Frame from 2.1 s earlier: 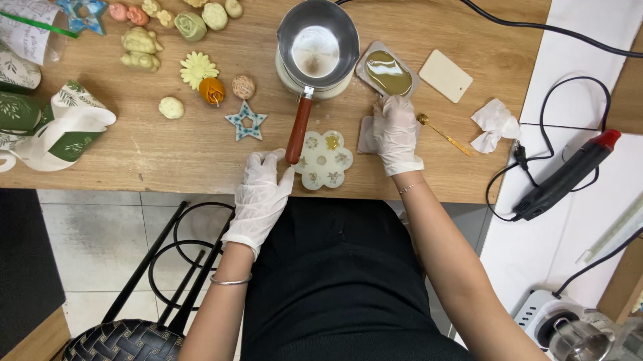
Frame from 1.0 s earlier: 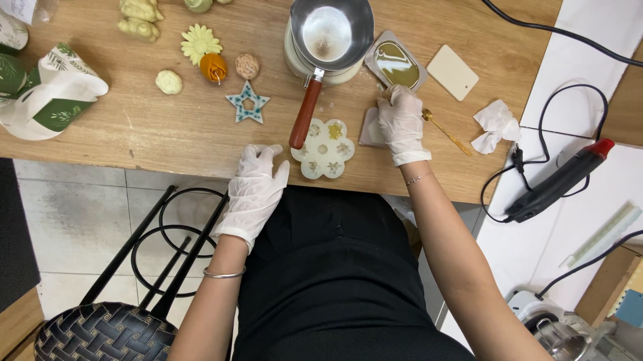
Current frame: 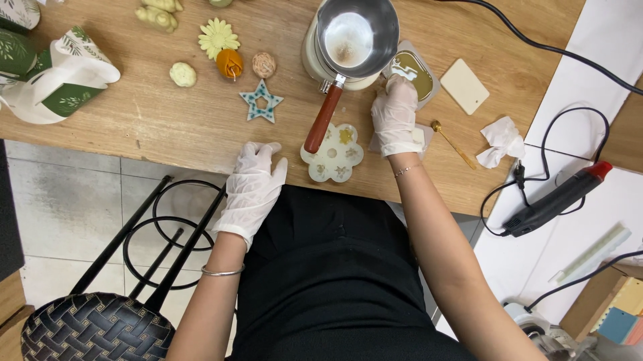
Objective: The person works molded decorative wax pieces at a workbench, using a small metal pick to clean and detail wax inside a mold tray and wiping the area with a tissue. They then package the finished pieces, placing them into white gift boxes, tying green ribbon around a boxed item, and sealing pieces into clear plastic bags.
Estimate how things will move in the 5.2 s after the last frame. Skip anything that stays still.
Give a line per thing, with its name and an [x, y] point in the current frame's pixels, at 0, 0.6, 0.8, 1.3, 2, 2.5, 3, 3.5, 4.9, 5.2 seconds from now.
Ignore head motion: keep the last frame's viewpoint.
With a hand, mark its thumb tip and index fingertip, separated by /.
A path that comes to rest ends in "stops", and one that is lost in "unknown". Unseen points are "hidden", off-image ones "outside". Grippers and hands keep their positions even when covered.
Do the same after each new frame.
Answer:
steel saucepan with wooden handle: [357, 38] [357, 38] [357, 38] [354, 44] [362, 29] [371, 12] stops
cream electric hot plate: [340, 68] [340, 68] [340, 68] [340, 72] [346, 60] [353, 47] stops
small pointed white paper scrap: hidden hidden hidden hidden [384, 87] [369, 97] [354, 107] [355, 111] [443, 73] [446, 72]
left hand: [284, 162]/[276, 148] [285, 161]/[278, 151] [286, 162]/[277, 151] [356, 103]/[292, 39] [346, 84]/[305, 9] [343, 82]/[300, 20] [331, 122]/[329, 101] [341, 118]/[343, 102] [433, 67]/[428, 63] [436, 79]/[442, 63]
right hand: [383, 86]/[387, 91] [383, 83]/[382, 86] [387, 85]/[381, 81] [383, 89]/[375, 68] [381, 97]/[383, 98] [385, 86]/[378, 81] [367, 113]/[365, 114] [363, 119]/[363, 118] [446, 85]/[451, 76] [447, 83]/[451, 78]

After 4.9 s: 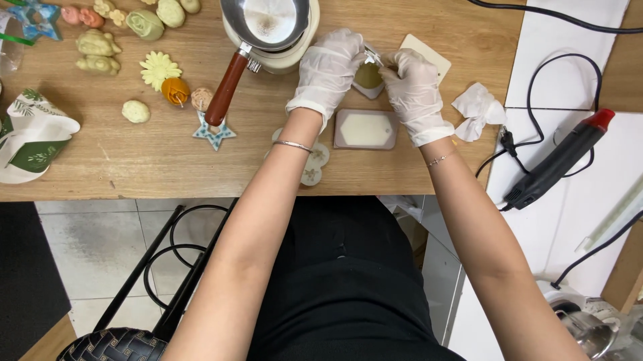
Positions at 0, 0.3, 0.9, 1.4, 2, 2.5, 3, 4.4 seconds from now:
small pointed white paper scrap: [376, 58] [378, 57] [383, 57] [385, 63] [390, 71] [332, 89] hidden [310, 116]
left hand: [364, 55]/[358, 51] [368, 65]/[369, 48] [375, 61]/[372, 56] [384, 69]/[381, 58] [353, 47]/[362, 38] [268, 119]/[266, 107] [264, 121]/[262, 111] [288, 129]/[274, 108]
right hand: [382, 70]/[385, 59] [381, 67]/[387, 62] [384, 66]/[384, 65] [390, 69]/[388, 66] [396, 80]/[398, 73] [332, 93]/[344, 95] [325, 85]/[327, 85] [311, 118]/[322, 118]

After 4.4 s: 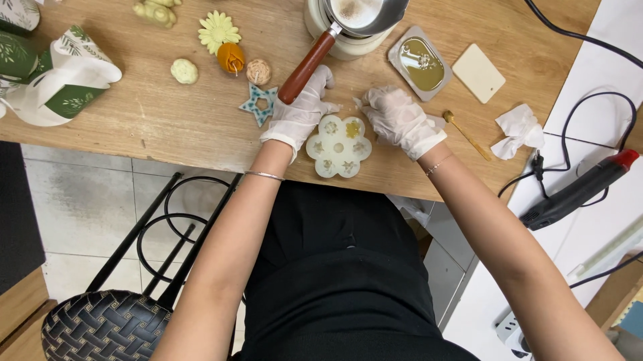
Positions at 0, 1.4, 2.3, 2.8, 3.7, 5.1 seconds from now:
small pointed white paper scrap: [358, 102] [446, 61] [449, 62] [450, 62] [451, 73] [404, 108]
left hand: [339, 112]/[330, 89] [444, 69]/[441, 56] [430, 64]/[424, 46] [445, 59]/[437, 53] [405, 45]/[414, 44] [333, 106]/[339, 104]
right hand: [359, 105]/[370, 106] [450, 65]/[457, 62] [454, 65]/[455, 59] [456, 67]/[455, 60] [460, 84]/[461, 80] [409, 117]/[415, 114]

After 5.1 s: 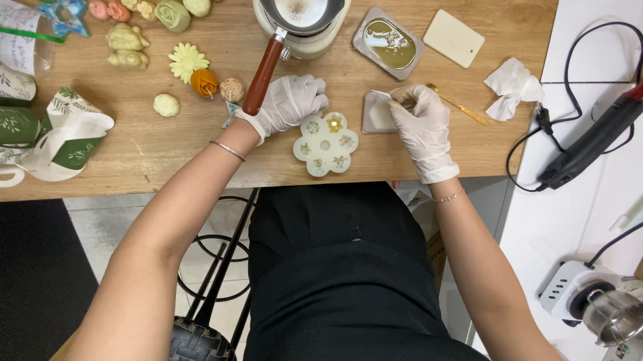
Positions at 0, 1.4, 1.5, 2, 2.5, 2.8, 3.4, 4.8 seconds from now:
small pointed white paper scrap: [382, 95] [319, 112] [318, 107] [308, 88] [313, 86] [317, 84] [323, 81] [468, 81]
left hand: [314, 107]/[319, 104] [291, 96]/[296, 85] [291, 97]/[298, 86] [295, 94]/[302, 86] [324, 90]/[330, 72] [384, 66]/[392, 34] [298, 103]/[291, 91] [379, 75]/[385, 56]
right hand: [389, 103]/[394, 99] [329, 113]/[325, 106] [329, 112]/[327, 102] [321, 94]/[320, 91] [351, 96]/[343, 84] [404, 59]/[406, 59] [331, 85]/[342, 78] [473, 87]/[479, 84]

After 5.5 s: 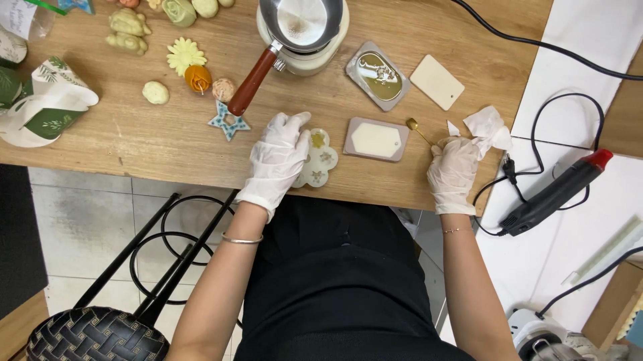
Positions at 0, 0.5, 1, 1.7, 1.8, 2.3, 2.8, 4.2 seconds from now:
small pointed white paper scrap: [453, 128] [453, 128] [450, 116] [359, 57] [357, 58] [354, 66] [351, 67] [356, 63]
left hand: [307, 131]/[307, 115] [328, 111]/[322, 98] [343, 85]/[340, 70] [346, 86]/[346, 72] [346, 86]/[346, 71] [348, 91]/[348, 74] stops
right hand: [432, 148]/[440, 147] [431, 154]/[443, 149] [449, 125]/[459, 128] [362, 57]/[375, 52] [359, 60]/[372, 55] [353, 67]/[363, 62] [358, 68]/[359, 65] [366, 56]/[366, 55]

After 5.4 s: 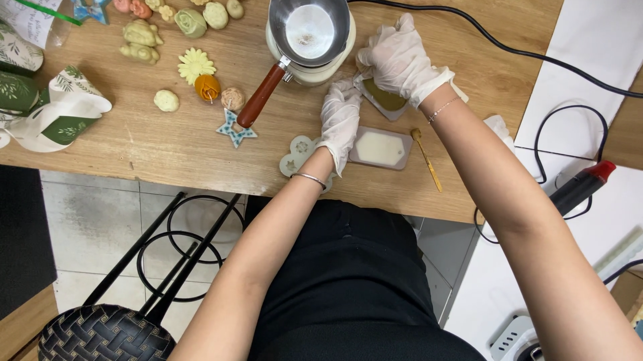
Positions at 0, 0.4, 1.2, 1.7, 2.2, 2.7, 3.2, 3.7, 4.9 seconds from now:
small pointed white paper scrap: [361, 75] [362, 81] [379, 72] [395, 72] [424, 83] [450, 138] [447, 145] [447, 145] [440, 137]
left hand: [356, 94]/[355, 82] [358, 94]/[355, 80] [362, 101]/[351, 82] [394, 87]/[392, 57] [388, 73]/[396, 71] [389, 75]/[405, 66] [406, 87]/[431, 46] [313, 142]/[312, 121] [355, 92]/[349, 91]
right hand: [368, 68]/[367, 63] [369, 74]/[368, 72] [388, 70]/[392, 64] [405, 79]/[415, 71] [428, 82]/[435, 83] [461, 138]/[467, 140] [420, 163]/[434, 163] [444, 154]/[454, 159] [441, 138]/[446, 137]

